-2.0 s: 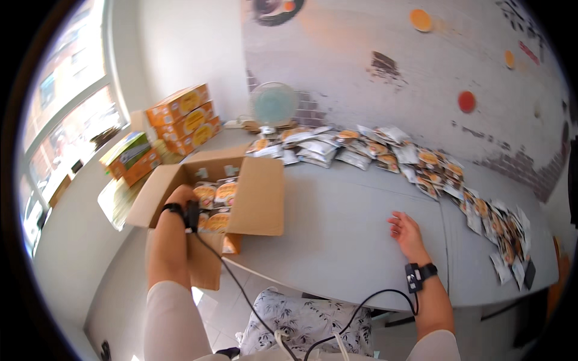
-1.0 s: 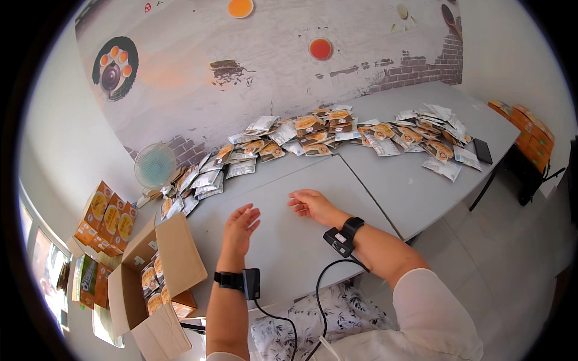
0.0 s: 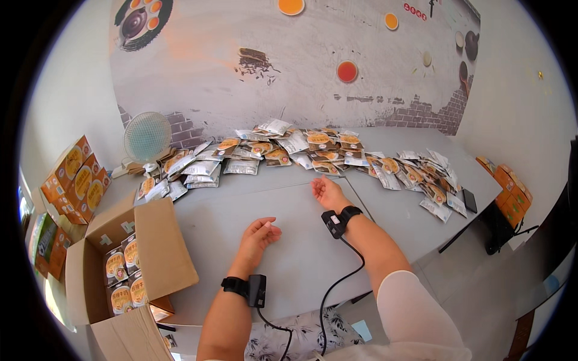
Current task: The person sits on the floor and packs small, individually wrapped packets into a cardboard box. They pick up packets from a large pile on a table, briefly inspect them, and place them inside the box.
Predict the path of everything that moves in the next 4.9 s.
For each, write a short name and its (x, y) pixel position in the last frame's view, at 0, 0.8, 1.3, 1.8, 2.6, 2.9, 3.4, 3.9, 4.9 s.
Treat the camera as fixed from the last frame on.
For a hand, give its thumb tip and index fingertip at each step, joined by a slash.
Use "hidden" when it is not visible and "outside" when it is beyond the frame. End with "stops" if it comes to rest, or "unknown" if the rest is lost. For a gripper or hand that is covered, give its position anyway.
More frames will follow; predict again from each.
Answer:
walnut milk packet: (327, 168) (323, 170) (274, 213) (265, 219) (281, 235) (286, 234) (296, 220) (295, 221) (291, 233)
left hand: (268, 223)/(275, 220) (270, 223)/(277, 220) (269, 222)/(280, 219) (272, 228)/(269, 215) (279, 240)/(283, 226) (275, 235)/(286, 230) (272, 226)/(287, 238) (269, 224)/(283, 233) (283, 237)/(285, 229)
right hand: (322, 176)/(315, 180) (319, 173)/(318, 175) (287, 222)/(284, 224) (289, 222)/(291, 234) (300, 209)/(296, 229) (308, 203)/(303, 219) (322, 194)/(314, 204) (319, 197)/(312, 207) (307, 202)/(302, 214)

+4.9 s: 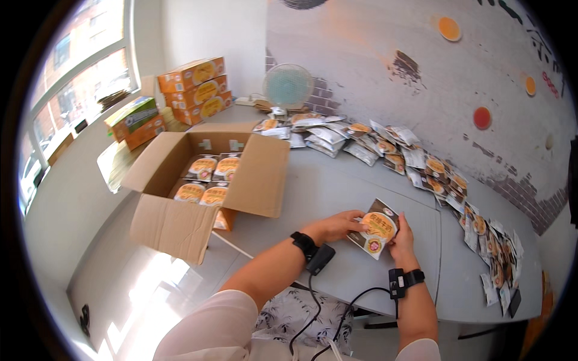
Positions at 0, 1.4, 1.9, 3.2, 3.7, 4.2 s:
walnut milk packet: (376, 228) (212, 183) (210, 187) (214, 191) stops
left hand: (368, 227)/(371, 223) (214, 183)/(213, 181) (206, 189)/(195, 181) (362, 214)/(366, 215) (365, 217)/(368, 218) (369, 217)/(372, 219)
right hand: (402, 212)/(392, 220) (407, 207)/(385, 212) (400, 208)/(377, 212) (396, 205)/(387, 206) (422, 186)/(415, 188) (428, 189)/(427, 189)

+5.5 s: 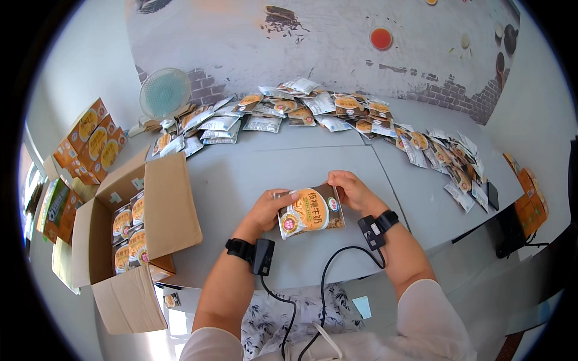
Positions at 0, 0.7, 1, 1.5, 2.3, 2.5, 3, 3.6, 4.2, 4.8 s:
walnut milk packet: (310, 210) (302, 183) (300, 188) (298, 191) (221, 171) (131, 196) (111, 250) (115, 255) stops
left hand: (296, 193)/(301, 197) (294, 193)/(293, 181) (299, 198)/(294, 182) (297, 197)/(289, 183) (223, 173)/(216, 157) (132, 190)/(130, 177) (114, 247)/(111, 240) (114, 260)/(110, 261) (238, 188)/(239, 171) (278, 195)/(284, 190)
right hand: (331, 177)/(332, 184) (310, 191)/(306, 182) (306, 200)/(304, 181) (304, 205)/(302, 184) (319, 178)/(310, 180) (317, 179)/(309, 182) (315, 179)/(307, 184) (305, 186)/(300, 192) (308, 182)/(303, 187) (408, 157)/(405, 156)

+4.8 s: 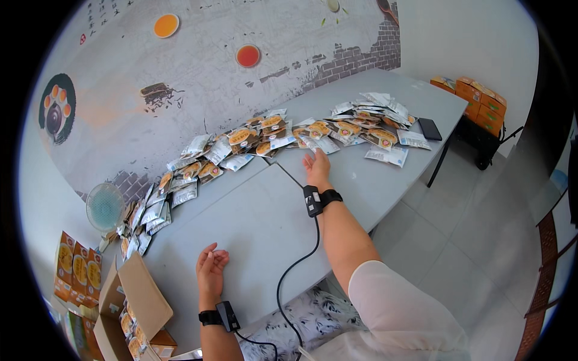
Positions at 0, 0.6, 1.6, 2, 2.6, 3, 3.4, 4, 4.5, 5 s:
walnut milk packet: (323, 144) (304, 147) (203, 243) (219, 247) (196, 245) (202, 244) (202, 244) (101, 280) (119, 308) (130, 305)
left hand: (211, 252)/(216, 245) (215, 250)/(223, 241) (220, 247)/(221, 237) (232, 256)/(234, 243) (211, 248)/(213, 238) (218, 245)/(217, 232) (216, 241)/(210, 232) (111, 278)/(104, 272) (125, 307)/(123, 304) (135, 308)/(133, 311)
right hand: (317, 151)/(316, 150) (297, 145)/(290, 146) (226, 203)/(223, 208) (222, 212)/(228, 224) (219, 240)/(219, 240) (225, 232)/(226, 235) (223, 232)/(225, 236) (225, 229)/(229, 241) stops

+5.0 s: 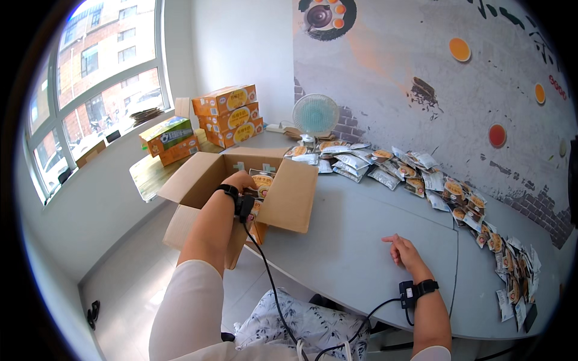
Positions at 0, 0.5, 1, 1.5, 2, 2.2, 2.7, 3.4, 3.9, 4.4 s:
walnut milk packet: (351, 161) (351, 161) (351, 161) (350, 162) (348, 171) (352, 186) (391, 229) (385, 233) (385, 234) (391, 238)
silver-backed milk packet: (350, 169) (350, 169) (350, 169) (350, 169) (342, 175) (342, 187) (353, 198) stops
left hand: (256, 187)/(251, 186) (264, 171)/(260, 164) (348, 174)/(348, 175) (350, 166)/(355, 174) (343, 179)/(347, 184) (347, 194)/(351, 198) (379, 208)/(382, 216) (363, 199)/(369, 207) (374, 208)/(379, 215) (381, 214)/(387, 219)
right hand: (396, 235)/(384, 242) (391, 237)/(381, 242) (389, 240)/(380, 243) (387, 244)/(379, 244) (385, 241)/(378, 245) (385, 239)/(377, 243) (383, 243)/(394, 223) (381, 248)/(384, 233) (386, 241)/(385, 232) (409, 225)/(397, 232)

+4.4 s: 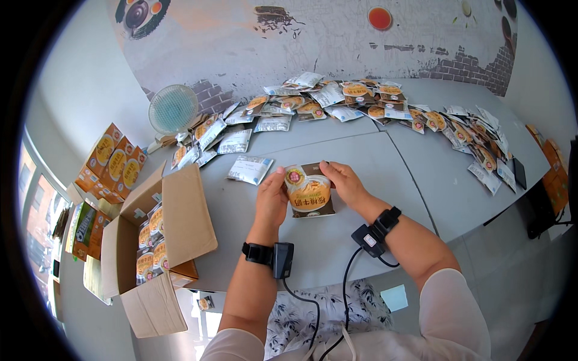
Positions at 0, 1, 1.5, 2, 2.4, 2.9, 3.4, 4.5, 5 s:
walnut milk packet: (309, 190) (291, 165) (319, 173) (305, 172) (314, 189) (318, 190) (322, 186) (136, 212) (152, 224)
left hand: (283, 170)/(294, 170) (295, 176)/(291, 163) (273, 168)/(309, 169) (287, 173)/(306, 168) (284, 175)/(311, 181) (308, 184)/(321, 182) (319, 189)/(321, 178) (135, 216)/(131, 213) (147, 228)/(143, 223)
right hand: (323, 162)/(315, 175) (314, 178)/(311, 184) (343, 153)/(335, 159) (336, 152)/(334, 168) (334, 157)/(337, 167) (330, 159)/(332, 172) (346, 145)/(347, 168) stops

